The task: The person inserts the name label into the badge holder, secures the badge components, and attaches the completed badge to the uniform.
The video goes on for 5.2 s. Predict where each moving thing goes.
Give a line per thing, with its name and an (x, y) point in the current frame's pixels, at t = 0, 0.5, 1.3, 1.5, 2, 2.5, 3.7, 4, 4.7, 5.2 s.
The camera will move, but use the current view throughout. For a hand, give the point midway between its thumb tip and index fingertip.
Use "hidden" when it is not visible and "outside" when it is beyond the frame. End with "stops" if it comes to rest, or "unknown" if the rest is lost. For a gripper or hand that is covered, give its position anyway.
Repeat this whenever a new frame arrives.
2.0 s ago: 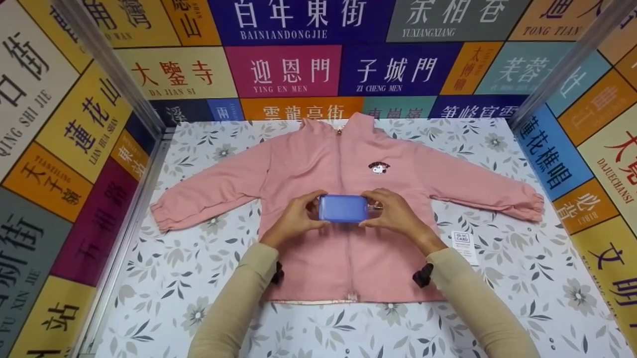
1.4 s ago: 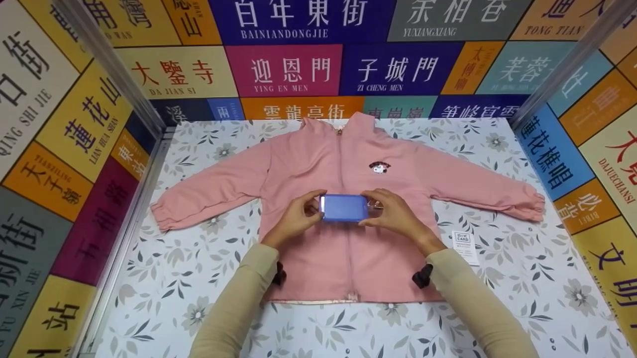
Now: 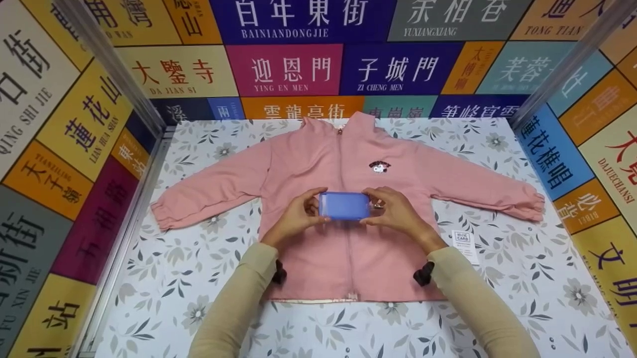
blue badge holder frame with clear window: (341, 205) (341, 204) (341, 207) (333, 205) (329, 205) (328, 205) (322, 201) stops
solid blue badge back cover: (348, 205) (347, 204) (348, 207) (354, 205) (356, 205) (358, 205) (371, 215) (371, 223) stops
left hand: (334, 199) (336, 200) (337, 203) (330, 202) (327, 202) (324, 200) (317, 198) stops
right hand: (368, 203) (366, 202) (366, 205) (371, 204) (376, 203) (377, 202) (390, 213) (390, 220) stops

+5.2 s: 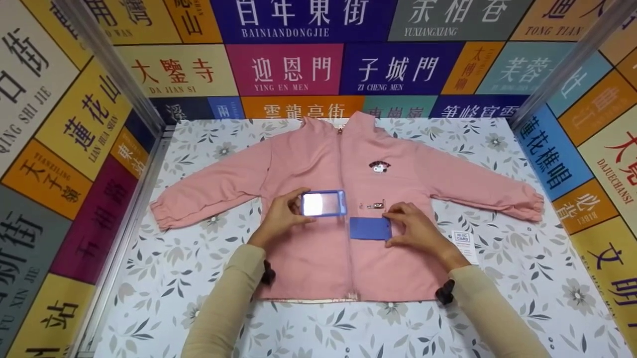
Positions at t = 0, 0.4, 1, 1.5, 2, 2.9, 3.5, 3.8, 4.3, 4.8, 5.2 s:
white printed name label: (465, 246) (465, 246) (465, 246) (465, 246) (465, 246) (465, 246) (464, 246) (460, 243) (462, 245) (465, 235) (464, 223)
right hand: (389, 225) (389, 224) (405, 205) (444, 197) (467, 213) (470, 229) (471, 228) (472, 227) (472, 226) (480, 217) (480, 206)

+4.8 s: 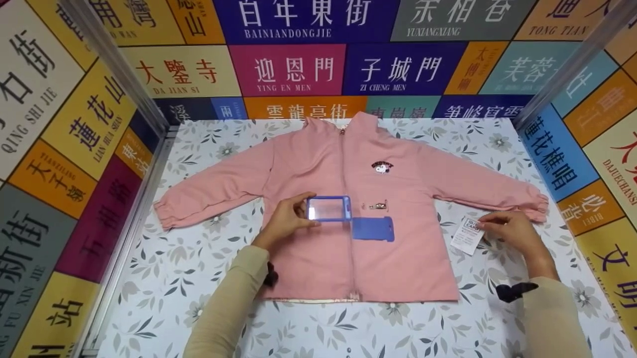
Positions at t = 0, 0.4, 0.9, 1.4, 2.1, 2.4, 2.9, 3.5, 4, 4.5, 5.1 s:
white printed name label: (468, 236) (466, 224) (446, 210) (416, 201) (387, 205) (378, 205) (369, 205) (366, 206) (362, 207) (356, 207) (350, 209)
right hand: (483, 218) (483, 207) (464, 196) (430, 195) (402, 199) (391, 198) (383, 200) (380, 199) (376, 200) (371, 203) (364, 204)

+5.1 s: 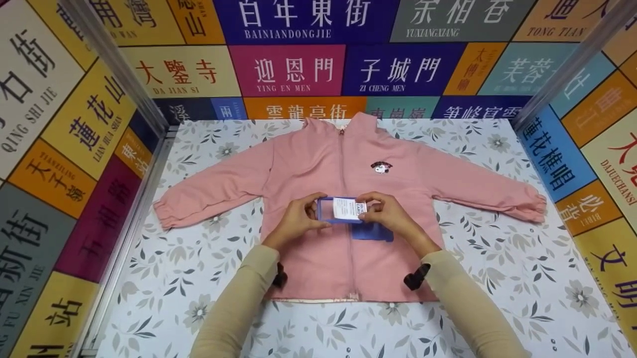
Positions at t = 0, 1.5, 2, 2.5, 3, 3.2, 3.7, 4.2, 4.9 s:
solid blue badge back cover: (372, 230) (372, 230) (372, 230) (372, 230) (372, 230) (372, 230) (372, 229) (375, 223) (384, 204)
white printed name label: (349, 209) (342, 210) (341, 209) (340, 208) (335, 208) stops
right hand: (364, 204) (357, 205) (357, 202) (368, 196) (383, 212) (389, 219) (392, 223) (395, 218) (406, 201)

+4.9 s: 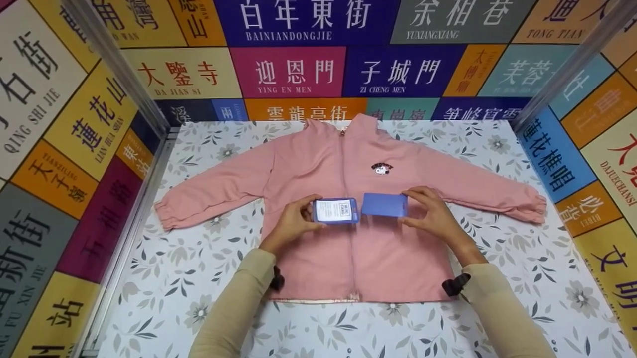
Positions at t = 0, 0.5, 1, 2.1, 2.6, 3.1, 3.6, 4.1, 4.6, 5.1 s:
solid blue badge back cover: (384, 205) (377, 204) (371, 210) (369, 212) (357, 211) (352, 210) (349, 211) stops
right hand: (406, 202) (399, 201) (394, 207) (391, 208) (380, 207) (374, 206) stops

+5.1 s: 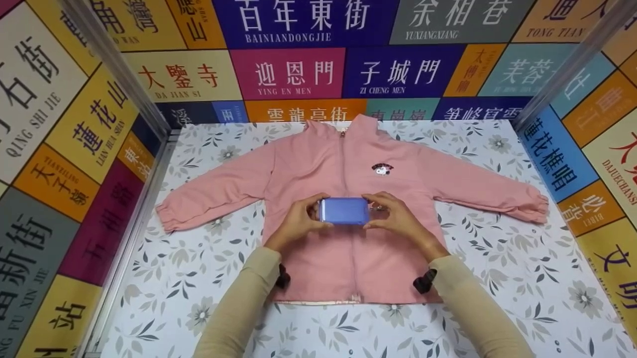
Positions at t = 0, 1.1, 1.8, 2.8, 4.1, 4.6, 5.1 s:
white printed name label: (322, 211) hidden hidden hidden hidden (344, 205) (345, 207)
right hand: (370, 206) (370, 207) (368, 208) (370, 203) (374, 196) (373, 193) (371, 188)

